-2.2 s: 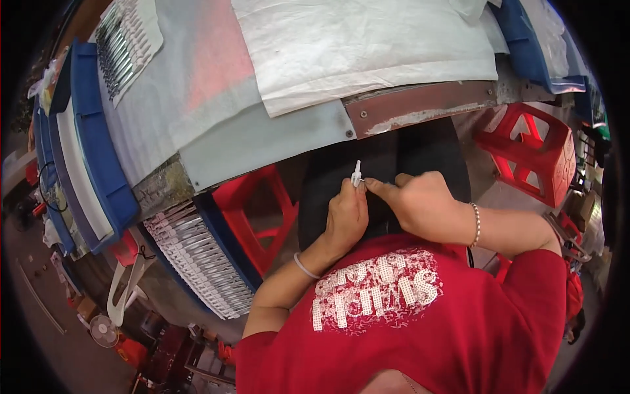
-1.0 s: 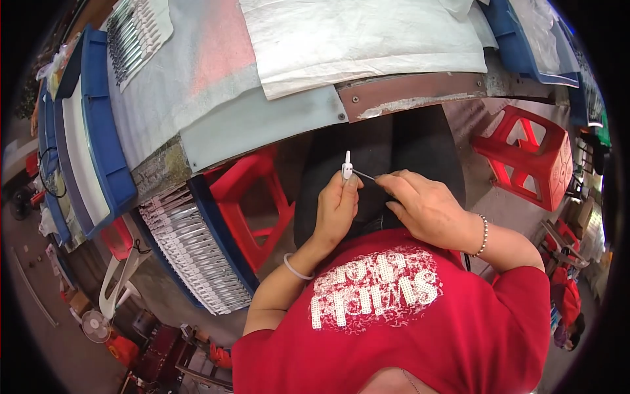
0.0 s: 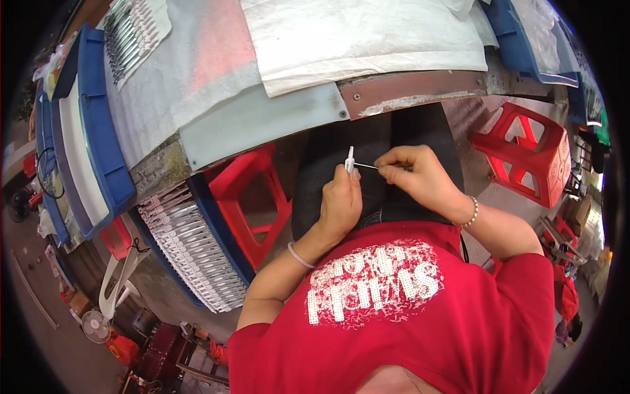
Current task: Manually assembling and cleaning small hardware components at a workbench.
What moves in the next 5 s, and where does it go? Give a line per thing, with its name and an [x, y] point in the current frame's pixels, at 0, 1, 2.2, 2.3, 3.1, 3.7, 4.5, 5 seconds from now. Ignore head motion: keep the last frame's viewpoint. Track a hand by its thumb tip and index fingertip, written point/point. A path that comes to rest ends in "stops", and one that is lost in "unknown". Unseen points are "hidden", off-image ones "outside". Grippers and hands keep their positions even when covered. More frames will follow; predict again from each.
slim metal handle with white tip: [349, 168] [348, 166] [342, 193] [345, 190] [337, 200] [298, 222] [322, 200] [336, 228]
small screwdriver: [377, 168] [377, 168] hidden hidden hidden [384, 188] stops
crumpled white wiping cloth: [460, 6] [460, 6] [333, 173] [340, 157] [354, 156] [445, 94] outside outside
left hand: [353, 172]/[354, 175] [352, 170]/[353, 172] [344, 203]/[338, 192] [343, 203]/[336, 194] [340, 206]/[340, 202] [290, 207]/[320, 208] [310, 223]/[278, 201] [341, 227]/[348, 216]
right hand: [380, 179]/[374, 163] [378, 176]/[363, 158] [365, 183]/[352, 170] [366, 175]/[353, 161] [374, 174]/[361, 159] [458, 111]/[446, 89] [353, 201]/[354, 200] [358, 205]/[350, 186]

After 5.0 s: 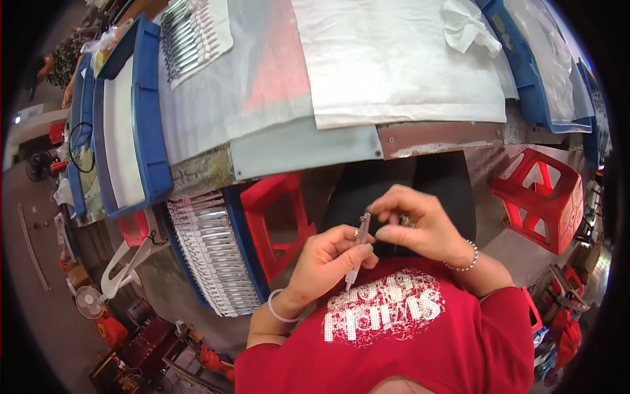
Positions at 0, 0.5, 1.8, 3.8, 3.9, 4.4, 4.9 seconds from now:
slim metal handle with white tip: [358, 250] [379, 210] [373, 227] [306, 243] [306, 249] [254, 269] [203, 198]
left hand: [363, 250]/[370, 242] [381, 195]/[393, 199] [366, 208]/[384, 214] [311, 238]/[302, 198] [314, 245]/[299, 201] [252, 261]/[258, 224] [263, 262]/[266, 241]
right hand: [381, 232]/[376, 216] [387, 175]/[380, 178] [371, 185]/[372, 195] [312, 253]/[290, 242] [305, 259]/[294, 247] [265, 264]/[255, 258] [210, 214]/[205, 207]

